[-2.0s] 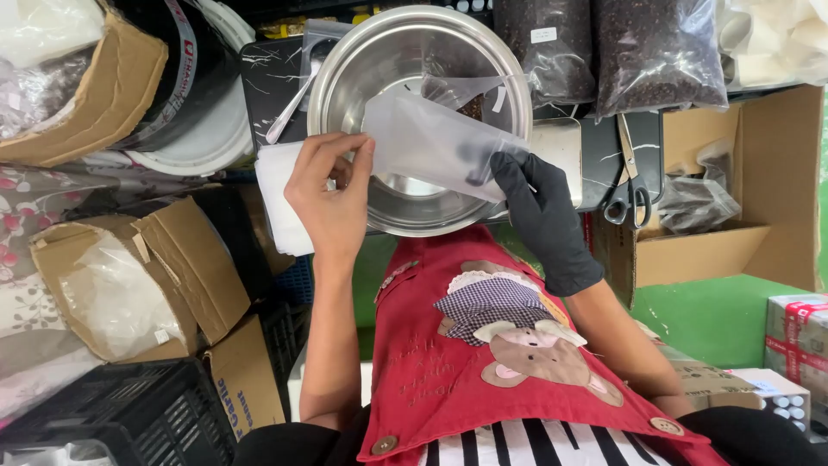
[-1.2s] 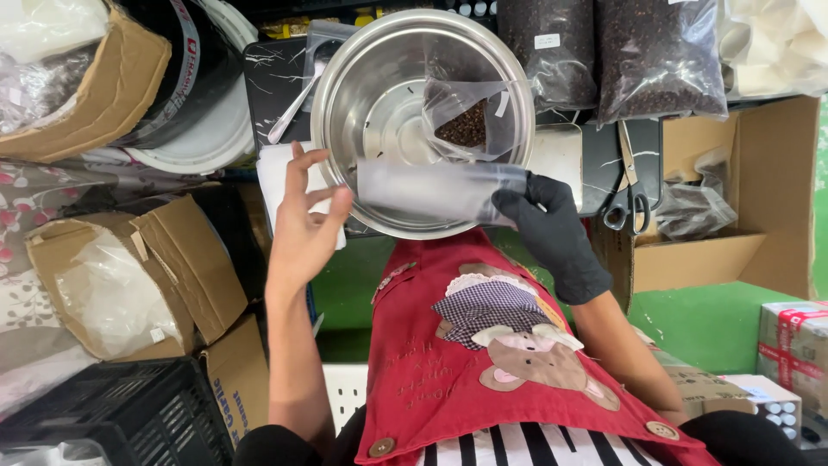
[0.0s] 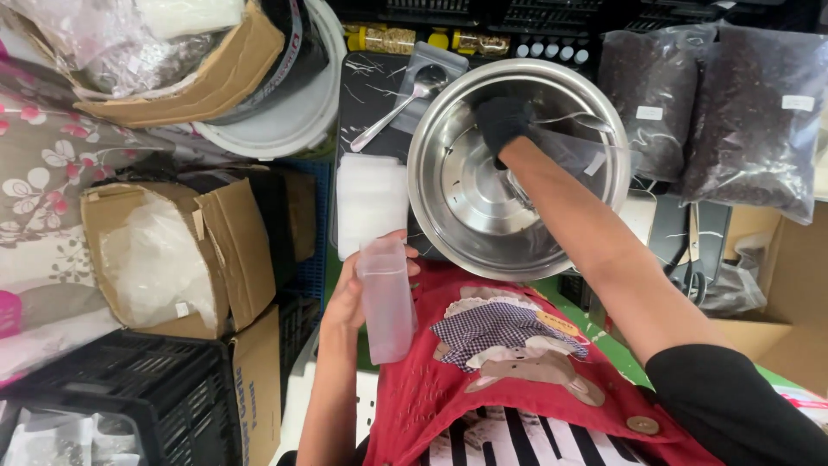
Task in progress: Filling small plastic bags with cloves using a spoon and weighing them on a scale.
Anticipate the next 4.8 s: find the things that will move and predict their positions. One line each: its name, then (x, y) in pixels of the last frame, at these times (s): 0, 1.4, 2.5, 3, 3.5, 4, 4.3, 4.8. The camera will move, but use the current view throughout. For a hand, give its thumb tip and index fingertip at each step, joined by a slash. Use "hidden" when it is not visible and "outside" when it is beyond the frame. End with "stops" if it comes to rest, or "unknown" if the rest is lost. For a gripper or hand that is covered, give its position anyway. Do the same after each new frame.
small clear plastic pouch: (387, 300) (363, 293) (366, 284) (374, 282) (391, 292) (467, 230) (528, 233) (446, 234)
long metal spoon: (569, 119) (541, 130) (522, 136) (517, 137) (522, 138) (542, 174) (556, 199) (583, 246)
left hand: (346, 287)/(404, 237) (321, 278)/(384, 231) (324, 270)/(389, 225) (334, 269)/(396, 223) (351, 283)/(408, 229) (490, 266)/(462, 185) (564, 288)/(541, 179) (433, 244)/(406, 187)
right hand: (492, 120)/(495, 125) (456, 149)/(461, 145) (456, 173)/(458, 172) (450, 178)/(456, 170) (443, 174)/(453, 166) (524, 174)/(525, 179) (554, 220)/(563, 223) (475, 234)/(473, 227)

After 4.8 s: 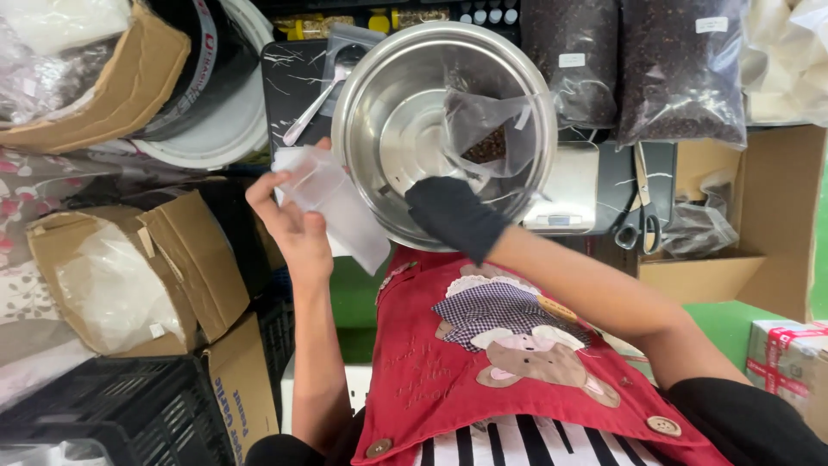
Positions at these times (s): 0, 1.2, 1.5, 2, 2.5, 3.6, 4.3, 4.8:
small clear plastic pouch: (334, 207) (384, 187) (412, 179) (385, 183) (397, 186) (385, 180) (444, 203) (444, 188)
long metal spoon: (521, 205) hidden hidden hidden (531, 189) (528, 248) (528, 201) (578, 190)
left hand: (314, 217)/(287, 165) (415, 231)/(369, 143) (447, 228)/(403, 146) (416, 211)/(376, 196) (431, 212)/(404, 213) (421, 212)/(390, 206) (480, 250)/(450, 195) (478, 232)/(410, 129)
right hand: (415, 209)/(412, 202) (416, 160)/(416, 146) (434, 172)/(436, 159) (476, 206)/(475, 209) (467, 182)/(466, 189) (507, 246)/(510, 227) (466, 218)/(477, 202) (526, 168)/(521, 166)

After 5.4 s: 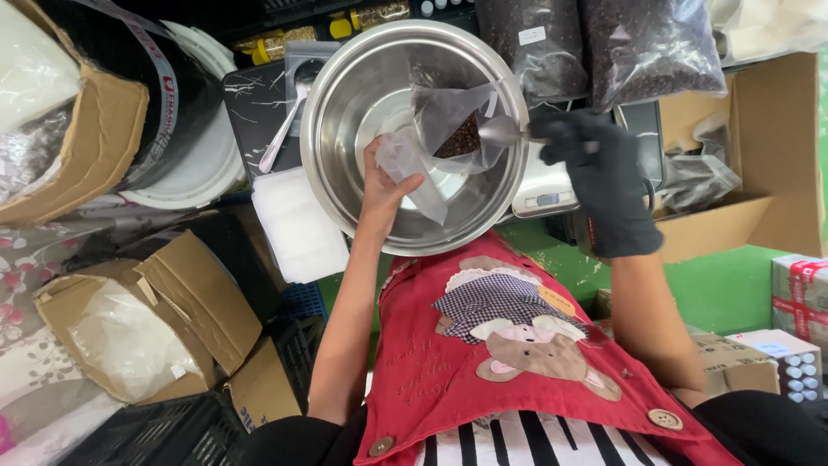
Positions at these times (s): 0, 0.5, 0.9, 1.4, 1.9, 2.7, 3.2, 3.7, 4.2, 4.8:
small clear plastic pouch: (411, 171) (424, 170) (428, 171) (420, 159) (432, 164) (415, 160) (425, 158) (425, 159) (430, 159) (415, 155)
long metal spoon: (533, 137) (492, 140) (492, 144) (522, 147) (568, 152) (544, 148) (495, 148) (489, 134) (499, 148) (527, 143)
left hand: (423, 176)/(388, 137) (428, 160)/(401, 130) (434, 163)/(408, 127) (450, 181)/(401, 122) (460, 192)/(418, 123) (443, 177)/(387, 130) (443, 166)/(402, 127) (443, 161)/(403, 128) (445, 165)/(409, 122) (447, 178)/(394, 120)
right hand: (546, 117)/(540, 118) (490, 141)/(489, 145) (512, 124)/(495, 132) (568, 126)/(546, 141) (628, 119)/(604, 144) (564, 157)/(559, 148) (491, 155)/(485, 144) (490, 142)/(483, 133) (512, 137)/(501, 139) (572, 132)/(553, 132)

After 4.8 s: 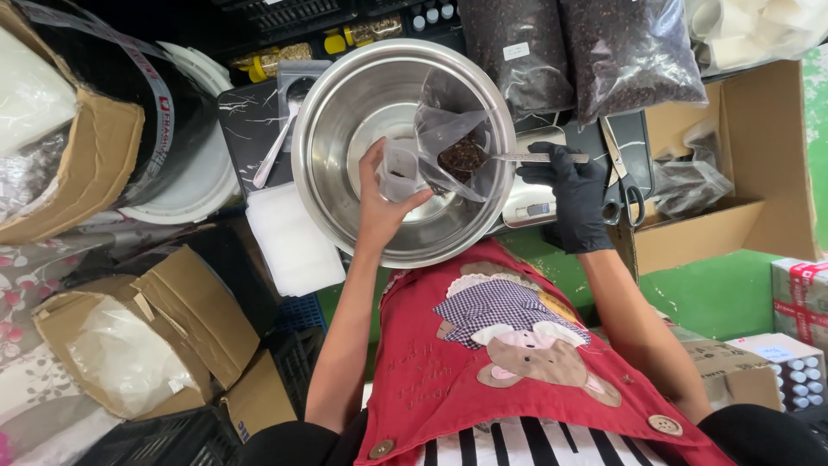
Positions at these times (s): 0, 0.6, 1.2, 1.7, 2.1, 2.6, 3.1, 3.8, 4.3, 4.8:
small clear plastic pouch: (402, 171) (425, 175) (411, 168) (412, 169) (417, 168) (408, 167) (416, 176) (370, 168) (362, 160) (367, 158)
long metal spoon: (512, 157) (541, 166) (505, 175) (466, 156) (477, 162) (504, 163) (539, 169) (453, 206) (419, 214) (406, 200)
left hand: (433, 193)/(381, 137) (451, 201)/(413, 139) (445, 186)/(390, 134) (431, 172)/(393, 135) (431, 174)/(397, 134) (438, 188)/(392, 138) (443, 202)/(404, 140) (400, 185)/(337, 132) (385, 179)/(326, 138) (473, 211)/(462, 186)
right hand: (554, 146)/(537, 145) (589, 144)/(572, 148) (532, 197)/(521, 190) (472, 166)/(460, 154) (500, 159)/(491, 156) (550, 160)/(529, 156) (594, 151)/(576, 156) (472, 225)/(460, 214) (419, 230)/(414, 224) (590, 213)/(593, 198)

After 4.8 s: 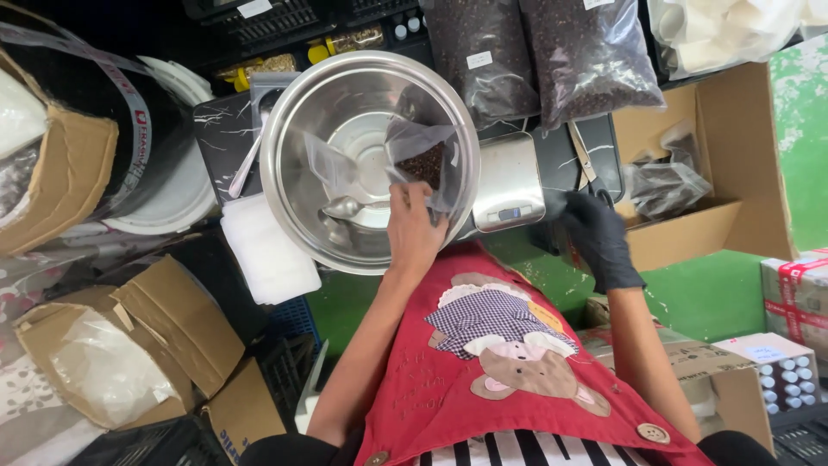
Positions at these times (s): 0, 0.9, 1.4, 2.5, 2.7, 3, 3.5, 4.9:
open plastic bag of cloves: (422, 160) (400, 137) (413, 131) (409, 135) (409, 132) (395, 127) (407, 137) (407, 137)
black-handled scissors: (589, 173) (592, 214) (472, 195) (457, 162) (453, 159) (439, 170) (433, 152) (597, 195)
clear plastic bag top with label: hidden hidden hidden hidden hidden (418, 107) (298, 91) (146, 286)
left hand: (440, 217)/(426, 193) (393, 150)/(389, 167) (445, 162)/(439, 175) (463, 188)/(452, 196) (462, 187)/(450, 197) (428, 170)/(418, 178) (297, 145)/(271, 156) (136, 310)/(104, 311)
right hand: (559, 217)/(562, 202) (595, 271)/(610, 232) (479, 250)/(491, 177) (468, 175)/(474, 163) (455, 175)/(469, 165) (442, 186)/(461, 164) (466, 193)/(456, 146) (587, 214)/(597, 210)

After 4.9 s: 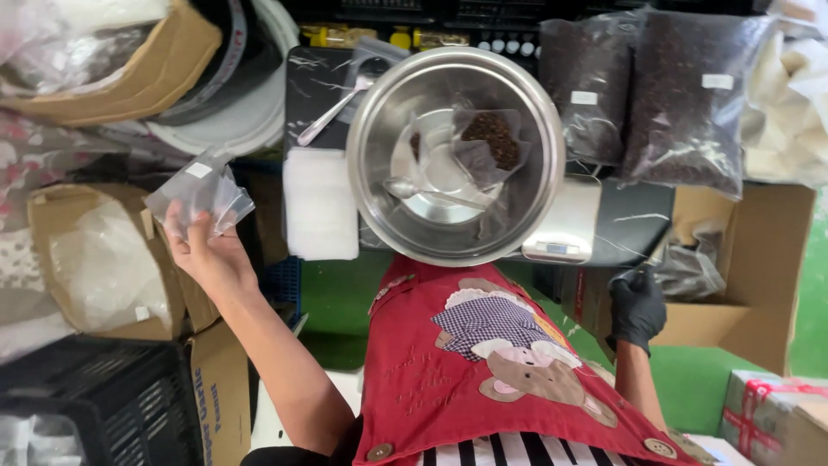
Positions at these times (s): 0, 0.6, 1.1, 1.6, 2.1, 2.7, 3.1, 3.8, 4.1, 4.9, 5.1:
open plastic bag of cloves: (489, 142) (489, 142) (489, 142) (489, 142) (489, 142) (489, 136) (489, 145) (500, 156) (501, 155) stops
long metal spoon: (436, 195) (436, 195) (436, 195) (436, 195) (385, 189) (589, 202) (551, 167) (528, 182) (523, 190) (540, 183) (554, 186)
black-handled scissors: (655, 256) (641, 253) (629, 243) (645, 227) (670, 226) stops
clear plastic bag top with label: (199, 194) (36, 254) (115, 261) stops
left hand: (206, 211)/(173, 202) (44, 298)/(13, 306) (284, 158)/(270, 136) (409, 174)/(376, 102) (390, 200)/(363, 171) (514, 148)/(445, 146) (494, 178)/(455, 145) (484, 179)/(471, 151) (485, 158)/(472, 156) (441, 175)/(386, 94) (446, 168)/(421, 83)
right hand: (627, 272)/(635, 272) (610, 256)/(625, 261) (611, 256)/(618, 258) (590, 233)/(598, 218) (462, 181)/(459, 190) (588, 233)/(594, 211) (568, 170)/(566, 149) (544, 176)/(535, 164) (548, 186)/(542, 178) (583, 181)/(563, 174) (597, 173)/(578, 176)

